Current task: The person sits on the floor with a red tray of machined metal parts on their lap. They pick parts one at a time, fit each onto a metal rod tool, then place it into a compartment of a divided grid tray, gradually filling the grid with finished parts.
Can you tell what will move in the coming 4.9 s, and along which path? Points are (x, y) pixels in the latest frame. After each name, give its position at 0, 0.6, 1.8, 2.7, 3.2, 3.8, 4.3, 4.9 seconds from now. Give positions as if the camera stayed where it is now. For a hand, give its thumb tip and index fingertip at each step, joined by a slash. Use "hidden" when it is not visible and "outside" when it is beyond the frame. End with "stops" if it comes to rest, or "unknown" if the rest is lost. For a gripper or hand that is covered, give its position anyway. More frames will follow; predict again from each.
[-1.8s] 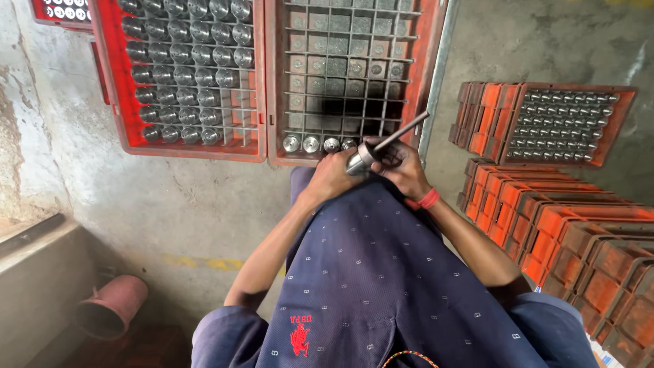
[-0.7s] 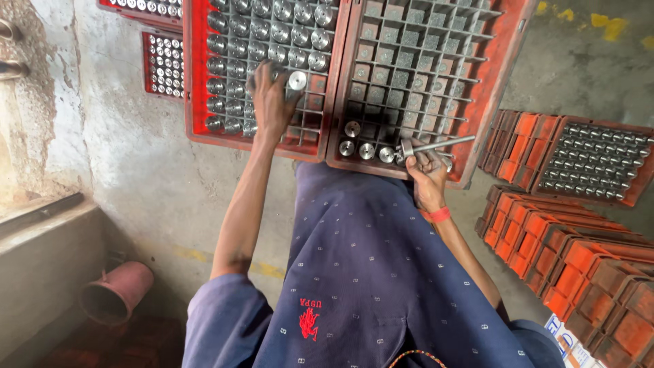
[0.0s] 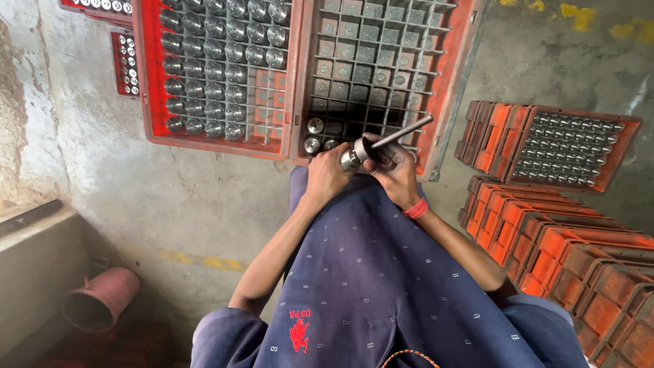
metal rod gauge tool: (388, 138) (424, 127) (395, 133) (426, 130) (407, 144) (395, 140) (397, 150) (430, 138)
machined steel cylinder: (349, 160) (333, 132) hidden (334, 131) stops
machined steel cylinder: (276, 58) (276, 58) (318, 117) (350, 135) stops
machined steel cylinder: (255, 55) (255, 55) (255, 55) (255, 55) (255, 55) (272, 90) (361, 164) (371, 139)
left hand: (354, 167)/(350, 152) (327, 154)/(332, 129) (329, 107)/(334, 119) (340, 155)/(351, 130) (262, 66)/(244, 42) (296, 94)/(291, 90) (366, 174)/(363, 151) (351, 163)/(366, 143)
right hand: (365, 163)/(368, 136) (398, 139)/(405, 118) (371, 151)/(375, 131) (400, 142)/(409, 123) (383, 150)/(393, 132) (371, 156)/(376, 136) (373, 170)/(378, 143) (405, 150)/(414, 132)

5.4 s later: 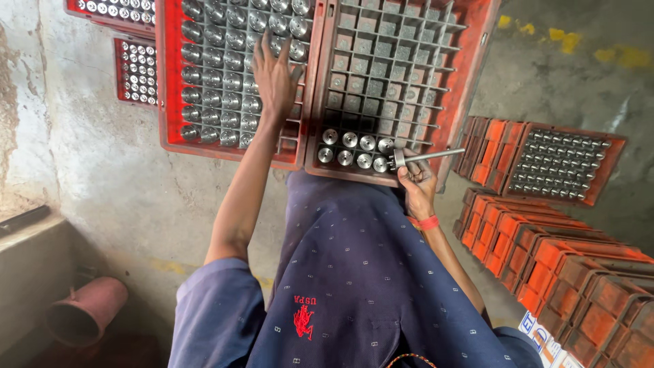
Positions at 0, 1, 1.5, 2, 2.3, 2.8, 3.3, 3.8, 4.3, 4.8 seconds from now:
metal rod gauge tool: (421, 156) (406, 153) (459, 138) (445, 151) (424, 146) (401, 142) (408, 153) (470, 146) (447, 165) (423, 164)
machined steel cylinder: (297, 50) (370, 170) (398, 154) (400, 147) stops
machined steel cylinder: (278, 46) (278, 46) (278, 46) (278, 46) (278, 44) (315, 119) (375, 171) (413, 159) hidden hidden
machined steel cylinder: (299, 27) (299, 27) (299, 27) (299, 27) (299, 27) (299, 27) (299, 27) (299, 27) (299, 27) (261, 58)
left hand: (306, 59)/(290, 28) (371, 177)/(369, 160) (389, 173)/(394, 143) (296, 85)/(296, 70) (289, 46)/(271, 20) (335, 119)/(334, 116) (378, 183)/(376, 166) (392, 172)/(407, 159) (299, 33)/(286, 0) (286, 79)/(275, 47)
right hand: (398, 164)/(404, 145) (382, 173)/(386, 148) (433, 151)/(440, 134) (420, 156)/(427, 148) (399, 156)/(406, 137) (377, 160)/(381, 140) (386, 177)/(389, 151) (441, 154)/(450, 139) (422, 169)/(431, 153) (398, 172)/(406, 155)

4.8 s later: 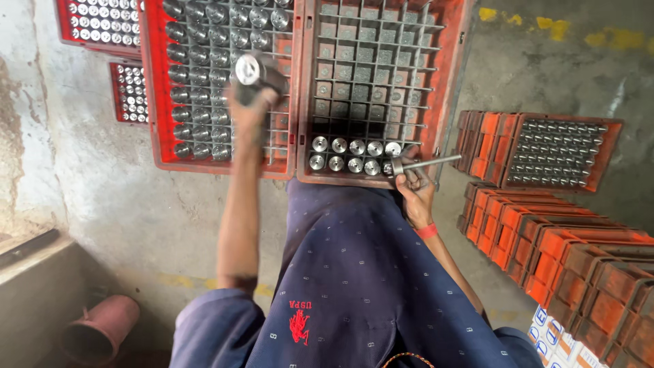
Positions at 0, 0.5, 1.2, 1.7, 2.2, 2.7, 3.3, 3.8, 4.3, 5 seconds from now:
metal rod gauge tool: (419, 164) (398, 151) (430, 166) (417, 177) (436, 191) (384, 183) (387, 157) (412, 151) (442, 127) (422, 163)
machined steel cylinder: (248, 74) (358, 172) hidden hidden (318, 122) stops
machined steel cylinder: (261, 41) (261, 41) (261, 41) (261, 41) (261, 41) (260, 35) (289, 112) (371, 171) (340, 138) (337, 122)
left hand: (274, 92)/(262, 62) (363, 179)/(357, 164) (317, 154)/(322, 121) (312, 145)/(322, 127) (283, 117)/(282, 97) (269, 37)/(249, 8) (314, 117)/(306, 119) (378, 179)/(369, 164) (342, 154)/(333, 126) (263, 21)/outside
right hand: (395, 174)/(402, 155) (376, 172)/(378, 147) (419, 177)/(414, 169) (425, 176)/(411, 170) (449, 193)/(438, 177) (374, 189)/(372, 175) (363, 173)/(375, 151) (388, 177)/(390, 151) (418, 142)/(424, 128) (398, 166)/(406, 160)

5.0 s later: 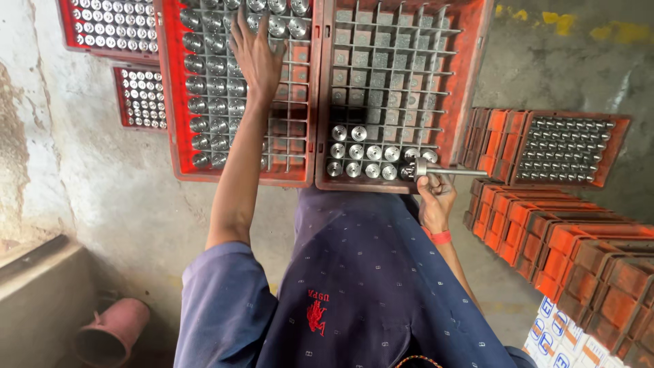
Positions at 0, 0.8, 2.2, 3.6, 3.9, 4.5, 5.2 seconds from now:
metal rod gauge tool: (443, 171) (419, 151) (450, 173) (429, 173) (452, 146) (454, 167) (443, 182)
machined steel cylinder: (276, 27) (356, 159) (377, 135) stops
machined steel cylinder: (298, 28) (298, 28) (303, 28) (392, 183) (395, 166) (393, 137) (393, 137)
machined steel cylinder: (299, 5) (299, 5) (299, 5) hidden hidden hidden (264, 24)
left hand: (287, 36)/(265, 4) (368, 163)/(361, 154) (317, 37)/(287, 1) (395, 192)/(392, 169) (392, 177)/(388, 150) (317, 65)/(315, 46) (270, 52)/(269, 19)
right hand: (419, 174)/(427, 168) (398, 172)/(404, 151) (426, 176)/(433, 167) (407, 191)/(411, 169) (429, 162)/(434, 147) (431, 175)/(438, 163) (420, 188)/(425, 178)

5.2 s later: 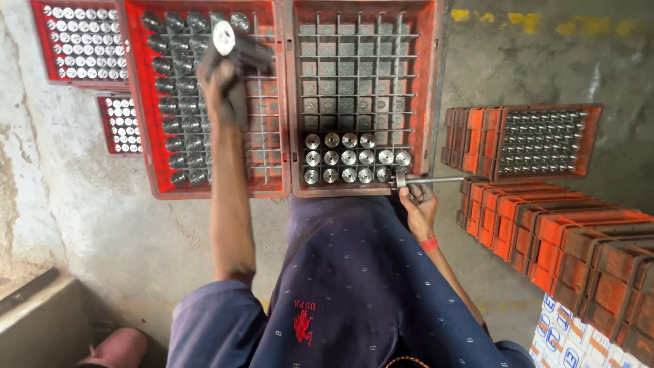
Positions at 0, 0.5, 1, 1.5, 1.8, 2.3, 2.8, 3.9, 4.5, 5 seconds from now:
metal rod gauge tool: (423, 180) (396, 158) (427, 143) (442, 156) (431, 167) (425, 176) (394, 147) (452, 152) (413, 156) (388, 150)
machined steel cylinder: (224, 40) (358, 181) (376, 169) (388, 139) stops
machined steel cylinder: (240, 21) (240, 21) (240, 21) (240, 21) (240, 21) (226, 44) (352, 171) (406, 138) stops
machined steel cylinder: (237, 176) (237, 176) (237, 176) (237, 176) (237, 176) (237, 176) (237, 176) (237, 176) (226, 178) (334, 167)
left hand: (233, 65)/(231, 35) (363, 190)/(357, 168) (378, 181)/(368, 155) (345, 141)/(350, 127) (251, 38)/(233, 9) (250, 52)/(222, 31) (356, 177)/(349, 161) (306, 167)/(304, 150) (239, 182)/(218, 177) (343, 171)/(335, 159)
right hand: (401, 188)/(406, 178) (376, 180)/(379, 159) (406, 160)/(410, 146) (419, 164)/(424, 153) (409, 174)/(414, 163) (400, 185)/(407, 172) (376, 169)/(379, 150) (427, 160)/(434, 149) (394, 170)/(399, 156) (370, 172)/(373, 153)

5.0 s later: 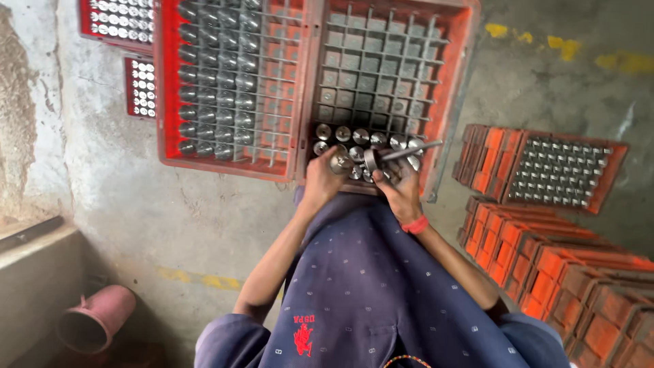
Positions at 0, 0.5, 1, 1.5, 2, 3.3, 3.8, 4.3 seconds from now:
metal rod gauge tool: (396, 154) (403, 165) (441, 150) (415, 155) (395, 155) (433, 169) (411, 163) (391, 155)
machined steel cylinder: (340, 163) (372, 183) (326, 113) stops
machined steel cylinder: (243, 137) (243, 137) (243, 137) (245, 136) (277, 137) (345, 117) stops
machined steel cylinder: (244, 120) (244, 120) (244, 120) (244, 120) (244, 120) (244, 120) (242, 125) (335, 162)
left hand: (348, 168)/(343, 155) (378, 194)/(372, 174) (320, 131)/(327, 116) (254, 140)/(241, 127) (302, 137)/(300, 145) (294, 132)/(298, 118) (252, 129)/(235, 111) (345, 167)/(338, 154)
right hand: (375, 173)/(381, 155) (387, 187)/(389, 169) (418, 159)/(427, 155) (393, 164)/(400, 151) (375, 173)/(379, 155) (410, 177)/(416, 166) (390, 175)/(398, 159) (370, 173)/(376, 156)

